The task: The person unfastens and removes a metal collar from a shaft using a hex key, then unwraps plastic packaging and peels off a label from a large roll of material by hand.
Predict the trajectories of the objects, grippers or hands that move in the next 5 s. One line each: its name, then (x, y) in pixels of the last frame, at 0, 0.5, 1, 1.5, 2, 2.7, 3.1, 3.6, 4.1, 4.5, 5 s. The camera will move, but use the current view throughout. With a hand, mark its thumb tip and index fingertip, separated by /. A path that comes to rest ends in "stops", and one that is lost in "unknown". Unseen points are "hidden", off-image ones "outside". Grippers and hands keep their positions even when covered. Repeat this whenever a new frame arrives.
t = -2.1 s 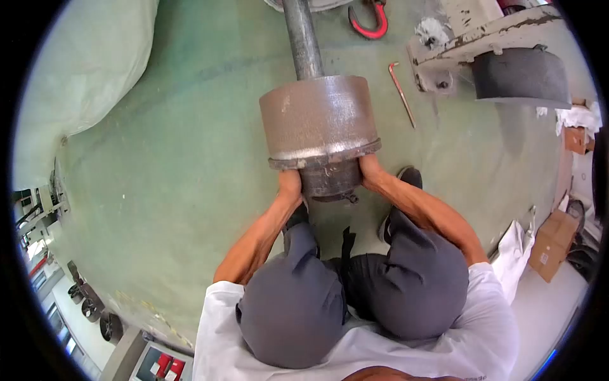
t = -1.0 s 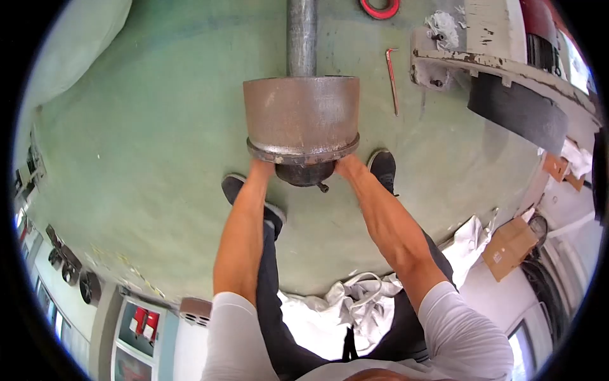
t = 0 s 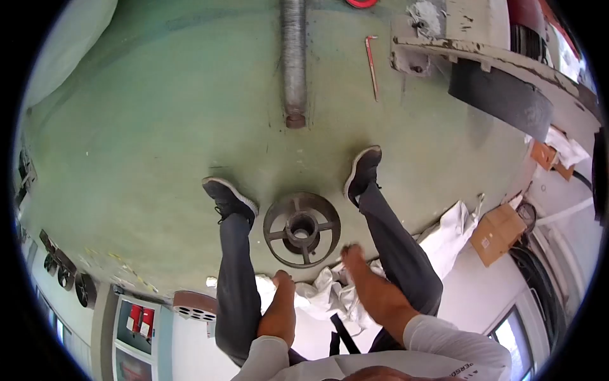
red hex key: (371, 67) (371, 63) (343, 123) (311, 220) (296, 168) stops
left hand: (289, 270)/(285, 266) (317, 271)/(316, 260) (300, 247)/(299, 238) (280, 249)/(284, 242) (212, 354)/(211, 345) unknown
right hand: (351, 241)/(350, 241) (373, 91)/(381, 86) (337, 150)/(339, 151) (322, 250)/(330, 242) (348, 322)/(351, 311) unknown

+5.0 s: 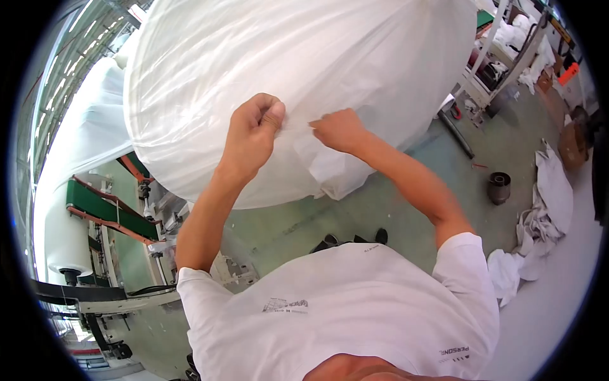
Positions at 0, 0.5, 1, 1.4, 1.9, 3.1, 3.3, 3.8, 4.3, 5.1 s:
translucent plastic wrap: (295, 95) (316, 104) (349, 112) (346, 134) (313, 137) (331, 131) (303, 115) (221, 112) (123, 112) (174, 84)
left hand: (282, 103)/(282, 117) (279, 93)/(277, 99) (402, 223)/(407, 215) (376, 268)/(380, 266) (353, 257)/(340, 225) (349, 298)/(336, 296) (317, 264)/(285, 260) (195, 171)/(196, 175) (157, 234)/(158, 235) (157, 140)/(162, 140)
right hand: (318, 130)/(315, 129) (429, 191)/(431, 190) (442, 207)/(440, 202) (430, 174)/(428, 169) (423, 197)/(423, 192) (447, 165)/(436, 136) (351, 179)/(334, 143) (159, 85)/(161, 98) unknown

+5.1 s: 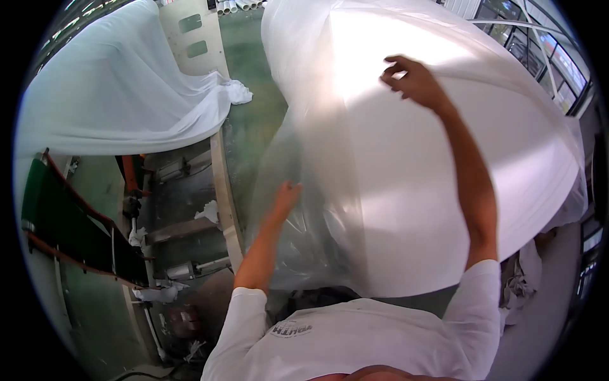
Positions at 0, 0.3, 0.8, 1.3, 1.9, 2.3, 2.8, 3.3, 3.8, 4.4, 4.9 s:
translucent plastic wrap: (362, 114) (342, 93) (322, 56) (316, 39) (292, 14) (280, 7) (281, 8) outside outside outside outside
left hand: (299, 184)/(290, 183) (265, 148)/(262, 146) (202, 201)/(200, 205) (206, 96)/(206, 98) (263, 27)/(267, 30) (249, 27)/(248, 29) (254, 19)/(259, 21) (257, 14)/(257, 16) (254, 4)/(256, 4) (258, 3)/(259, 3) outside
right hand: (382, 79)/(386, 64) (316, 74)/(334, 64) (307, 33)/(316, 28) (318, 28)/(321, 27) (249, 36)/(250, 36) (263, 12)/(268, 11) (249, 23)/(249, 24) (263, 9)/(267, 10) (250, 17)/(250, 18) (258, 8)/(261, 7) (242, 25)/(241, 27)

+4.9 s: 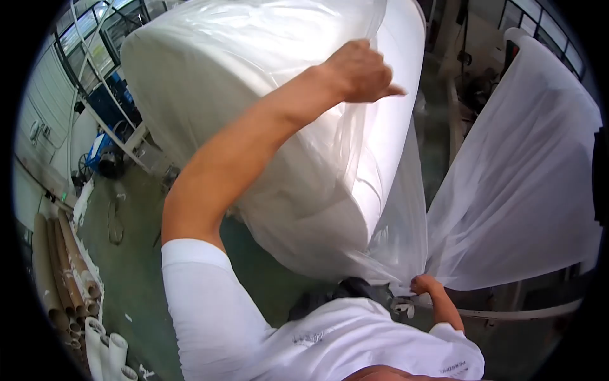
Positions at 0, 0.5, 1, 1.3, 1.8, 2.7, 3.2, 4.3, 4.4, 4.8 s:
translucent plastic wrap: (285, 143) (224, 46) (200, 52) (169, 49) (158, 69) (109, 106) (128, 87) (123, 79) (125, 79) (145, 77)
left hand: (402, 97)/(367, 85) (433, 29)/(401, 11) (244, 30)/(240, 32) (198, 18)/(194, 23) (158, 52)/(156, 26) (106, 60)/(105, 62) (117, 81)/(117, 84) (124, 82)/(125, 86) (125, 83)/(126, 86) (148, 60)/(153, 66)
right hand: (411, 282)/(414, 277) (334, 54)/(328, 41) (317, 63)/(313, 45) (205, 117)/(210, 110) (171, 170)/(173, 160) (96, 91)/(97, 88) (117, 107)/(120, 107) (108, 74)/(108, 68) (116, 67)/(118, 64) (146, 55)/(148, 54)

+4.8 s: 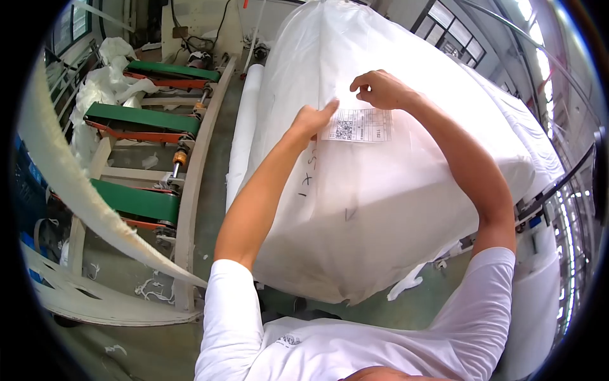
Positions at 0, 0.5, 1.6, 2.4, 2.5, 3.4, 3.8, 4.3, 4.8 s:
translucent plastic wrap: (366, 167) (362, 157) (361, 153) (362, 152) (362, 151) (368, 153) stops
left hand: (336, 107)/(327, 125) (330, 100)/(330, 103) (302, 97)/(307, 103) (329, 92)/(331, 98) (329, 91)/(332, 96) (333, 89)/(333, 91) (328, 86)/(322, 86) (352, 89)/(344, 91) (347, 93)/(342, 96)
right hand: (363, 97)/(355, 92) (337, 95)/(328, 92) (336, 76)/(333, 74) (333, 73)/(331, 73) (331, 74)/(327, 75) (344, 71)/(335, 66) (354, 63)/(354, 61) (354, 75)/(345, 77) (355, 79)/(360, 80)

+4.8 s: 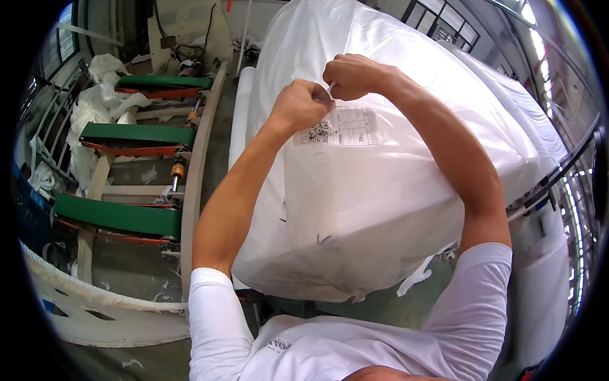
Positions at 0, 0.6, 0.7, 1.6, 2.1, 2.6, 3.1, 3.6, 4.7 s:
translucent plastic wrap: (362, 167) (375, 167) (375, 167) (385, 171) (391, 170) (395, 173) (393, 174) (398, 180) (410, 197)
printed white label: (341, 128) (344, 119) (343, 119) (358, 127) (355, 129) (359, 125) (370, 120) (363, 119) (365, 109)
left hand: (330, 104)/(324, 107) (332, 97)/(328, 98) (333, 97)/(328, 98) (376, 98)/(363, 103) (382, 100)/(372, 105) (380, 92)/(375, 98) (381, 80)/(380, 86) (376, 76)/(369, 84) (372, 63)/(366, 57)
right hand: (338, 87)/(344, 87) (365, 77)/(345, 81) (368, 87)/(350, 91) (378, 75)/(377, 78) (386, 89)/(387, 89) (392, 86)/(390, 88) (396, 97)/(400, 98) (410, 134)/(409, 133) (389, 137)/(384, 145)

